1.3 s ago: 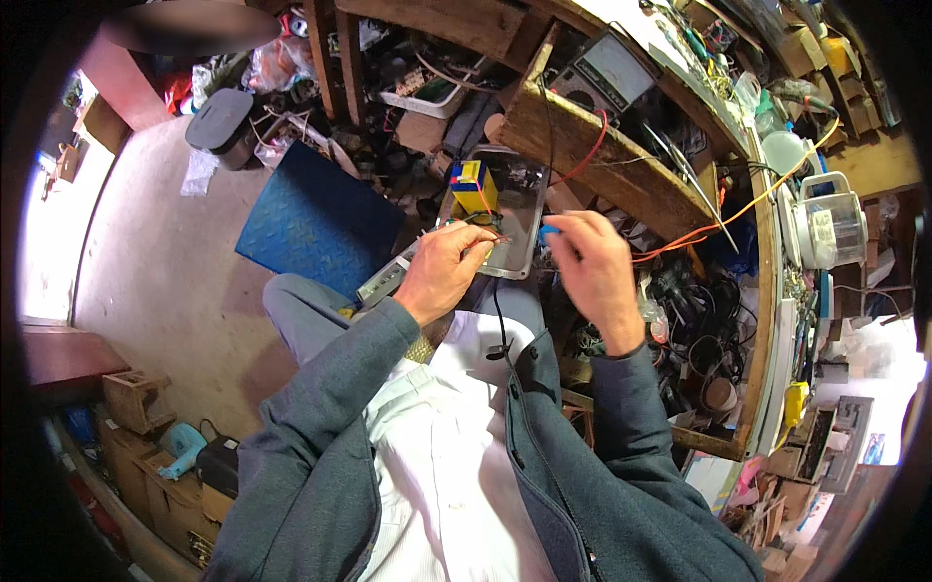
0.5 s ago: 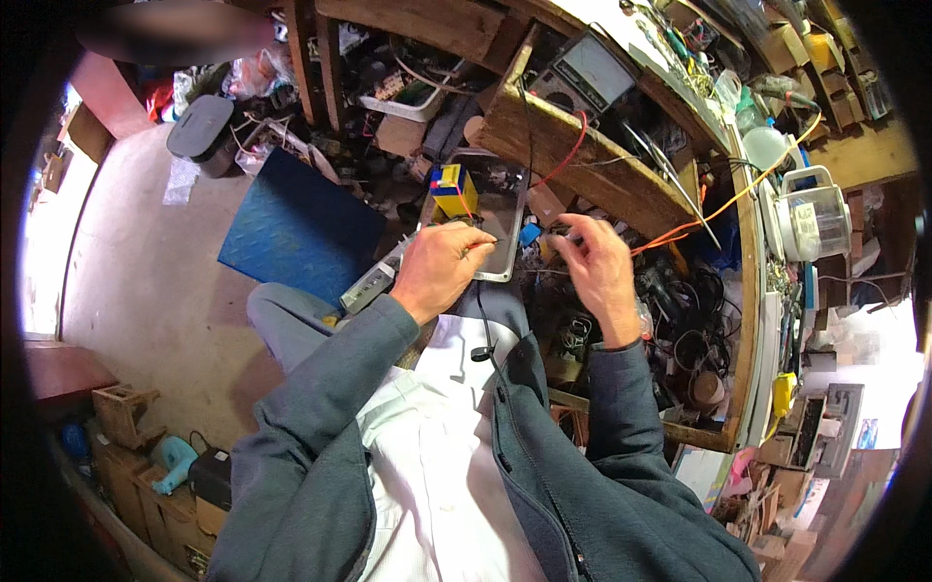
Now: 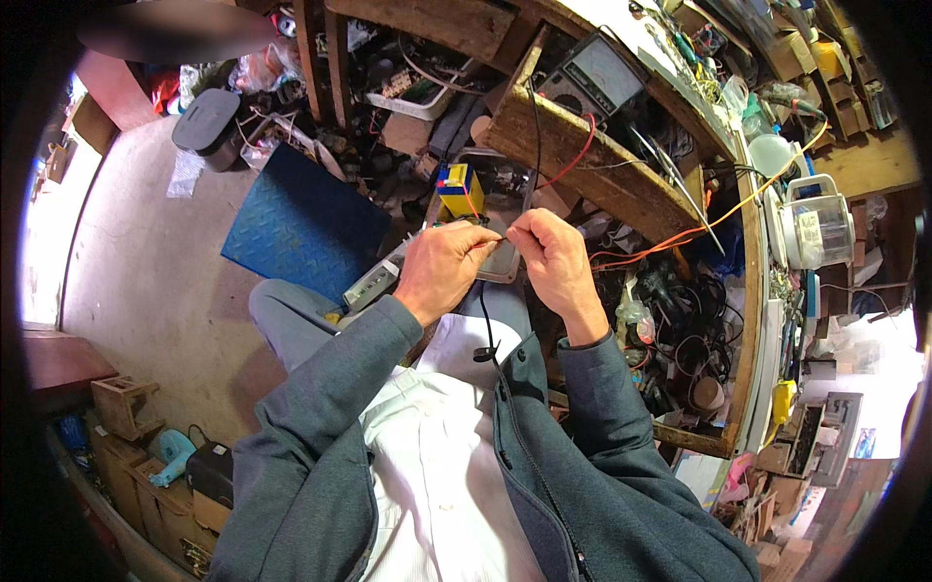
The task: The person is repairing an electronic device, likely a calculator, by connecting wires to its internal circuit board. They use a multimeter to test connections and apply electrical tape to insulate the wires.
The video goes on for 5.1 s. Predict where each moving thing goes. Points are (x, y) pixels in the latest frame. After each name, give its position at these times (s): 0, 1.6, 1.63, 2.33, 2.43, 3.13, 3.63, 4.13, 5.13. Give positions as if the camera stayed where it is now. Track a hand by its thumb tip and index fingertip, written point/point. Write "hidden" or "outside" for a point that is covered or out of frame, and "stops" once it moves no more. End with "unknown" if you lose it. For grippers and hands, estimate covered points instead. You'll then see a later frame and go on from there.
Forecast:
bundle of thin colored wires: (489, 233) (491, 233) (494, 233) (491, 231) (493, 228) (453, 240) (461, 242) (469, 245) (475, 223)
metal scissors: (652, 154) (652, 154) (652, 154) (652, 154) (652, 154) (647, 142) (683, 138) (530, 249) (502, 258)
left hand: (494, 247)/(493, 240) (489, 242)/(486, 239) (489, 242)/(486, 238) (488, 240)/(485, 237) (489, 237)/(487, 234) (443, 206)/(449, 204) (459, 217)/(465, 222) (468, 230)/(474, 241) (479, 236)/(478, 236)
right hand: (514, 234)/(523, 235) (535, 232)/(531, 219) (528, 235)/(526, 224) (509, 242)/(512, 235) (514, 236)/(518, 230) (648, 147)/(665, 158) (689, 156)/(699, 159) (542, 281)/(547, 292) (504, 294)/(514, 305)

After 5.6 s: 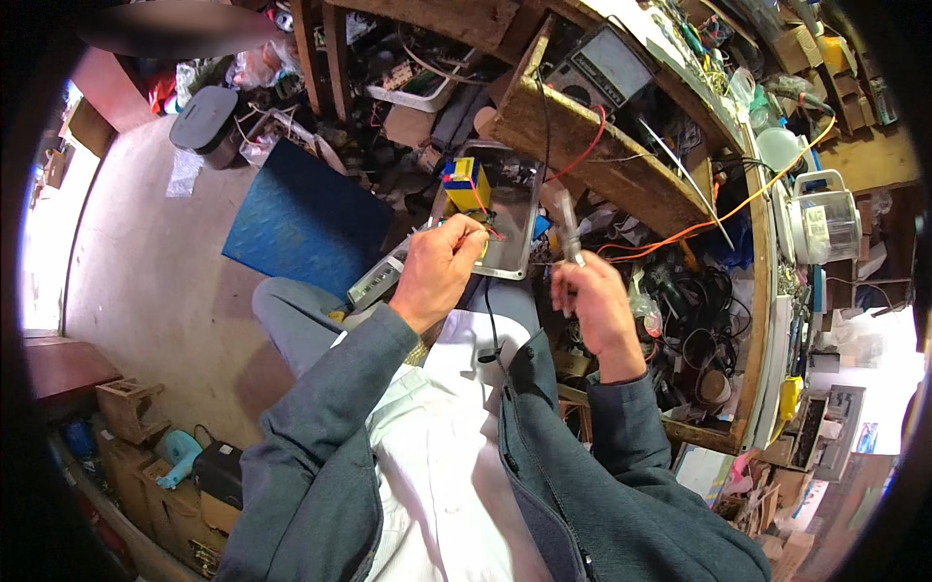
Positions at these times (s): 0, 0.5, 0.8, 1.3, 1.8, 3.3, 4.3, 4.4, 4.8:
bundle of thin colored wires: (482, 237) (481, 224) (479, 223) (484, 229) (481, 233) (471, 235) (452, 229) stops
metal scissors: (568, 233) (509, 265) (512, 263) (546, 248) (517, 266) hidden hidden hidden hidden
left hand: (483, 235)/(480, 238) (483, 242)/(479, 240) (487, 242)/(484, 241) (484, 240)/(480, 244) (481, 242)/(477, 245) (456, 238)/(458, 240) (439, 250)/(437, 240) (440, 252)/(439, 246) (447, 257)/(443, 256)
right hand: (563, 267)/(562, 276) (512, 299)/(519, 313) (516, 295)/(529, 305) (545, 280)/(543, 289) (525, 291)/(533, 300) (512, 216)/(521, 214) (468, 247)/(471, 237) stops

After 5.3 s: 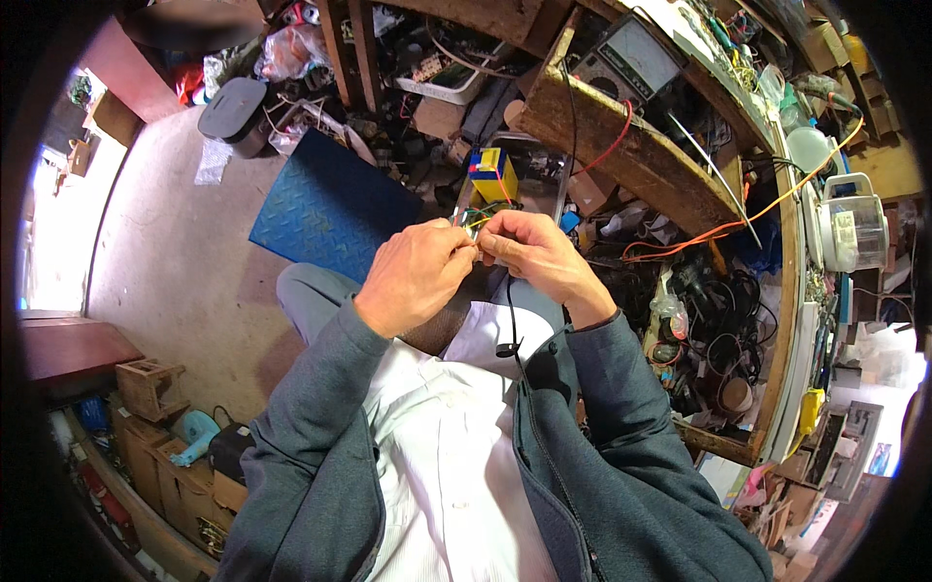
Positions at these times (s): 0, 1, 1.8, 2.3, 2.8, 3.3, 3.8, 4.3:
left hand: (469, 252)/(462, 253) (466, 234)/(469, 236) (476, 244)/(473, 237) (470, 244)/(469, 241) (473, 246)/(473, 244) (472, 251)/(473, 252) (469, 250)/(470, 246) (465, 250)/(467, 249)
right hand: (480, 239)/(480, 245) (494, 231)/(493, 214) (504, 220)/(508, 234) (491, 249)/(499, 242) (494, 225)/(500, 250) (488, 250)/(497, 243) (471, 238)/(485, 253) (489, 260)/(488, 249)

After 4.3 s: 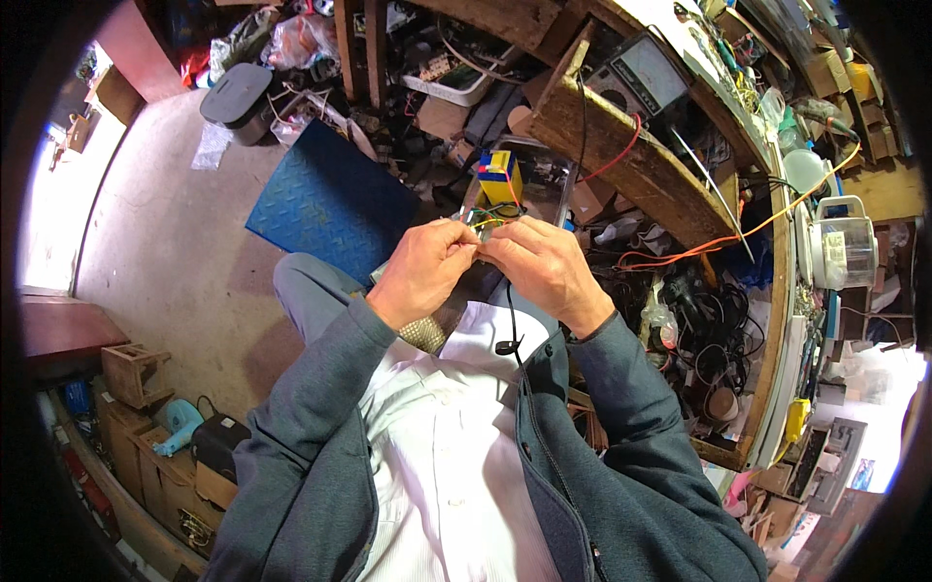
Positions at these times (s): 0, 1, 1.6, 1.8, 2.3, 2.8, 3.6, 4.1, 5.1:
bundle of thin colored wires: (488, 221) (488, 217) (494, 223) (492, 221) (481, 228) (466, 234) (466, 239) (463, 240) (471, 231)
left hand: (471, 249)/(472, 248) (449, 251)/(455, 259) (447, 247)/(450, 260) (445, 250)/(451, 259) (439, 258)/(439, 269) (423, 275)/(421, 277) (431, 274)/(427, 271) (423, 269)/(417, 274) (438, 277)/(435, 283)
right hand: (495, 260)/(496, 248) (458, 242)/(476, 244) (454, 240)/(469, 248) (453, 235)/(470, 248) (685, 141)/(684, 173) (737, 159)/(718, 180) (743, 167)/(726, 183) (742, 166)/(729, 177) (677, 120)/(677, 121)

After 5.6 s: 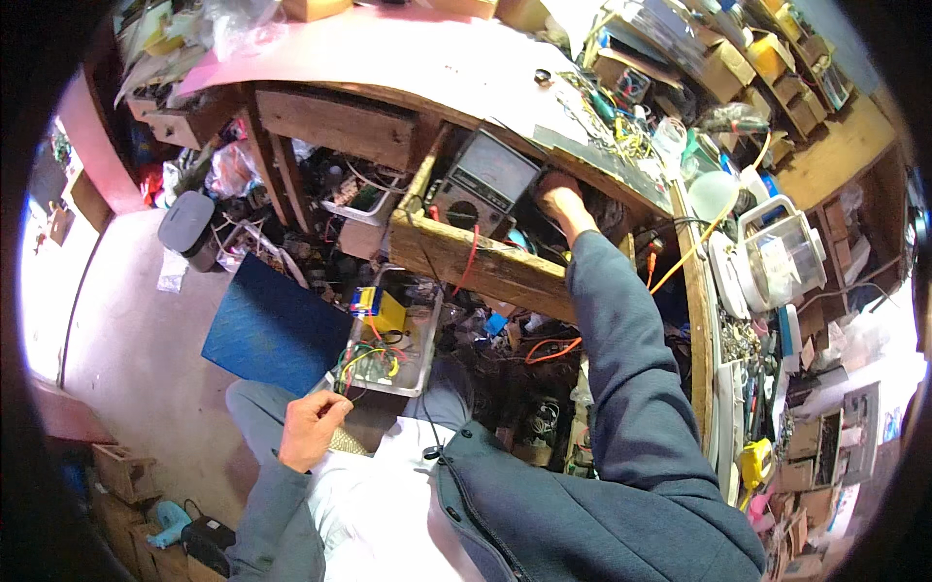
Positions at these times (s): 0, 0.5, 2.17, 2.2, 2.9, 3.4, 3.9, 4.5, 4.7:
left hand: (346, 404)/(348, 408) (345, 409)/(346, 412) (342, 383)/(349, 378) (342, 383)/(349, 378) (345, 383)/(354, 386) (335, 375)/(347, 374) (346, 391)/(354, 374) (335, 383)/(348, 378) (331, 378)/(347, 381)
right hand: (541, 189)/(547, 189) (561, 195)/(567, 191) (390, 394)/(381, 376) (390, 394)/(381, 375) (391, 385)/(377, 372) (361, 421)/(362, 393) (368, 425)/(370, 411) (367, 421)/(363, 418) (370, 417)/(360, 415)

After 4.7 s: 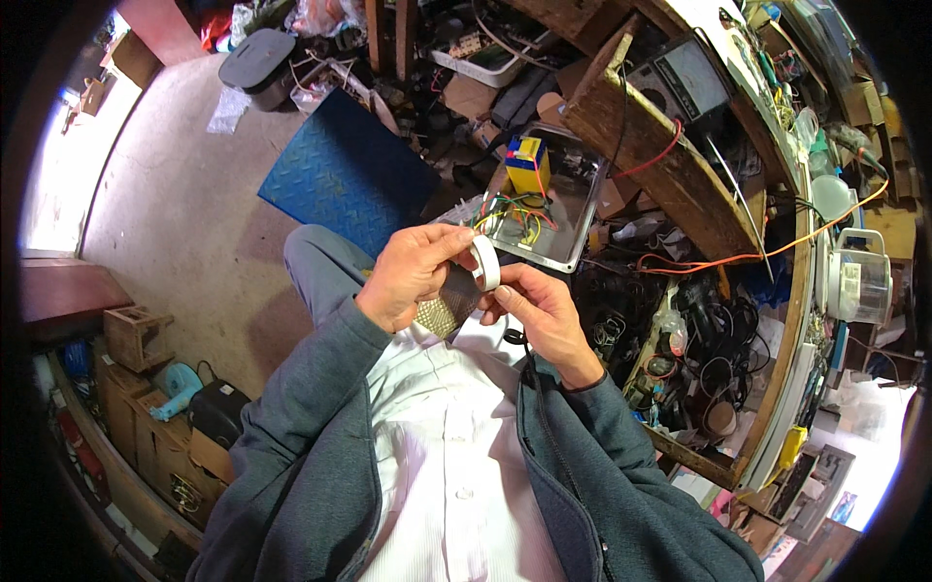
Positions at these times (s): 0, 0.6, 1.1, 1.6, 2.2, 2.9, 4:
roll of white tape: (484, 262) (500, 265) (546, 248) (729, 165) (653, 180) (671, 178) hidden
left hand: (465, 231)/(478, 238) (459, 230)/(476, 251) (457, 238)/(471, 255) (468, 251)/(471, 264) (469, 269)/(475, 261) (473, 280)/(481, 265) (496, 292)/(507, 287)
right hand: (500, 287)/(484, 282) (522, 273)/(519, 272) (568, 252)/(563, 255) (731, 187)/(733, 186) (671, 196)/(667, 190) (680, 197)/(679, 188) (520, 290)/(518, 285)

